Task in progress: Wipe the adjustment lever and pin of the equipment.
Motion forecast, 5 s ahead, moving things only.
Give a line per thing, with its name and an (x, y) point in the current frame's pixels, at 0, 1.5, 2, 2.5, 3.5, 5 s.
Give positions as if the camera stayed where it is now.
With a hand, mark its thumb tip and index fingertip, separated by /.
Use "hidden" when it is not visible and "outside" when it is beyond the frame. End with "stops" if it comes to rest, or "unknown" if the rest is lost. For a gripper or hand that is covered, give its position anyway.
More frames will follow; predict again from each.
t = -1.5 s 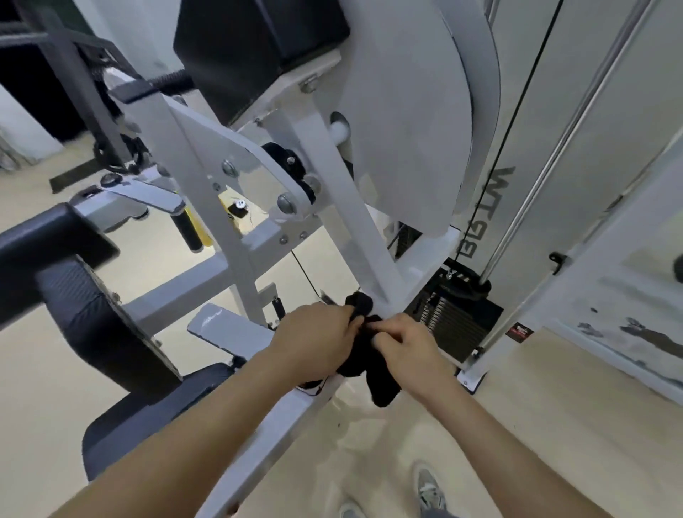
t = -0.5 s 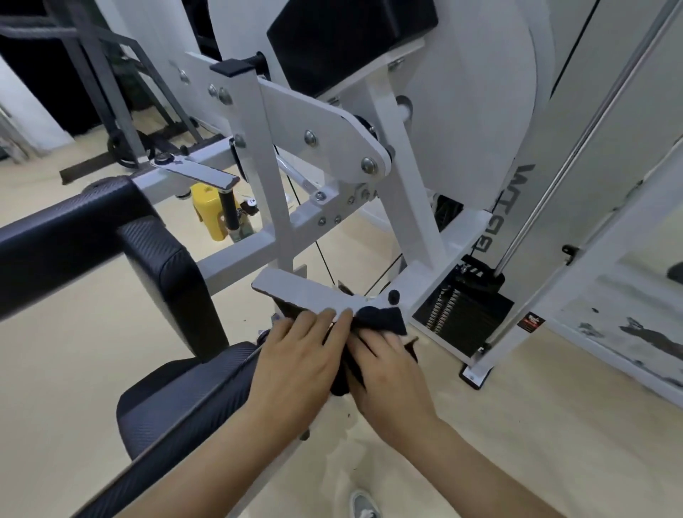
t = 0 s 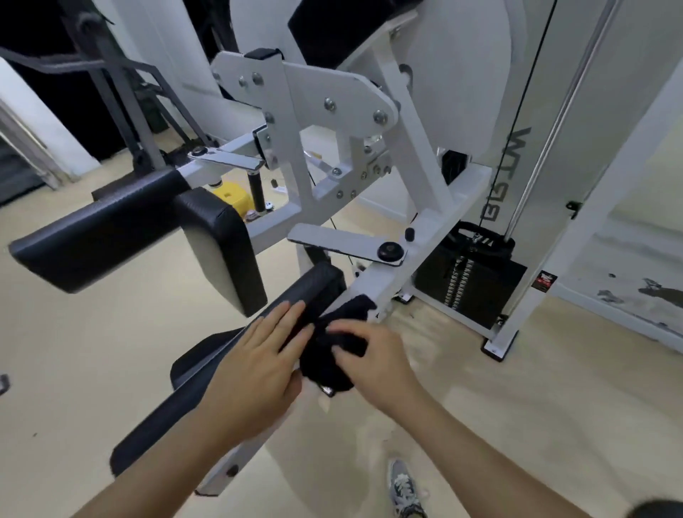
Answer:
black towel: (331, 347) (142, 503) (13, 275) (199, 194) (273, 214) (300, 54)
left hand: (299, 368)/(311, 329) (151, 427)/(184, 415) (26, 222)/(10, 220) (194, 183)/(199, 198) (275, 202)/(271, 202) (296, 50)/(295, 54)
right hand: (336, 347)/(322, 329) (163, 481)/(134, 482) (24, 332)/outside (181, 196)/(209, 192) (280, 214)/(277, 214) (302, 60)/(298, 52)

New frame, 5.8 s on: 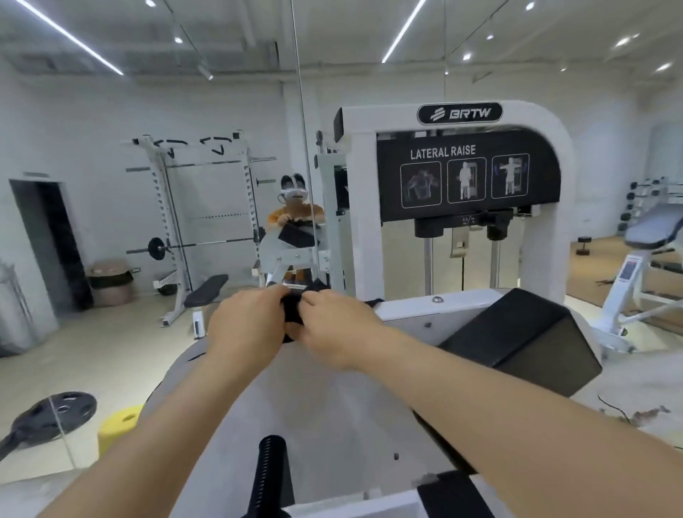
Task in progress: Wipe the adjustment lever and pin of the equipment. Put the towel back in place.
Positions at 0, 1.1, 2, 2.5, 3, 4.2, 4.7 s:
black towel: (296, 304) (447, 285) (506, 268) (536, 289) (595, 326) (588, 353) (539, 299)
left hand: (274, 302)/(288, 288) (448, 299)/(438, 288) (491, 269)/(485, 290) (505, 270)/(513, 274) (536, 268)/(529, 294) (506, 266)/(525, 296) (440, 327)/(460, 297)
right hand: (291, 318)/(303, 314) (462, 293)/(460, 285) (530, 277)/(510, 273) (540, 290)/(531, 282) (605, 318)/(605, 333) (553, 372)/(548, 352) (522, 289)/(522, 282)

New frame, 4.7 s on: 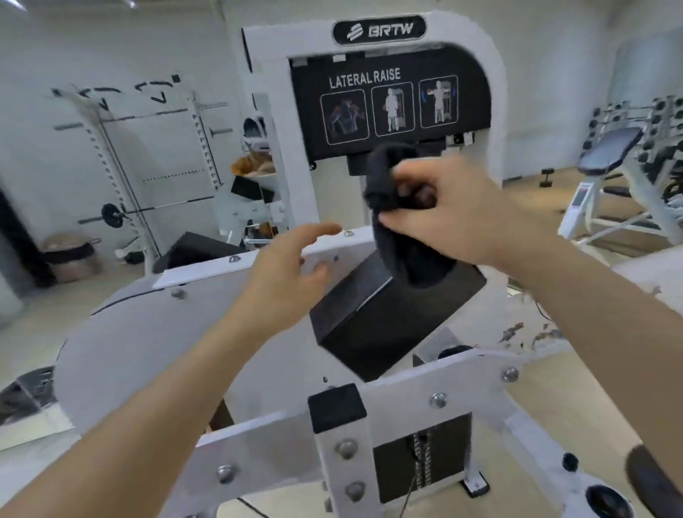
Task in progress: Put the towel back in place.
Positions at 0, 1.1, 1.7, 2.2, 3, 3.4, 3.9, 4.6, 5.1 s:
black towel: (403, 219) (249, 375) (125, 417) outside outside outside outside outside hidden
left hand: (330, 259)/(347, 227) (236, 365)/(243, 355) (64, 478)/(58, 490) outside (325, 460)/(331, 465) outside outside outside unknown
right hand: (389, 211)/(387, 203) (251, 382)/(237, 382) (148, 402)/(134, 376) outside outside outside outside outside unknown

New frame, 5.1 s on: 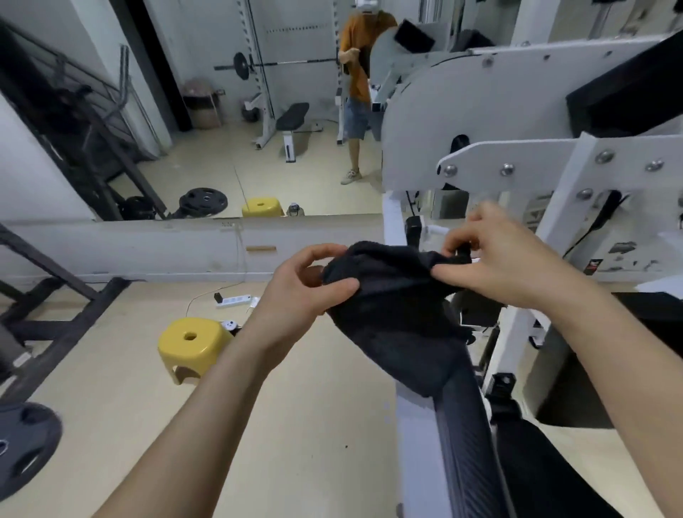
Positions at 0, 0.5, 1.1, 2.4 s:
black towel: (397, 310) (133, 356) (92, 290) (183, 315)
left hand: (358, 282)/(354, 259) (62, 324)/(82, 308) (34, 297)/(39, 293) (143, 326)/(153, 324)
right hand: (432, 268)/(444, 266) (175, 301)/(162, 283) (130, 267)/(126, 271) (196, 331)/(194, 327)

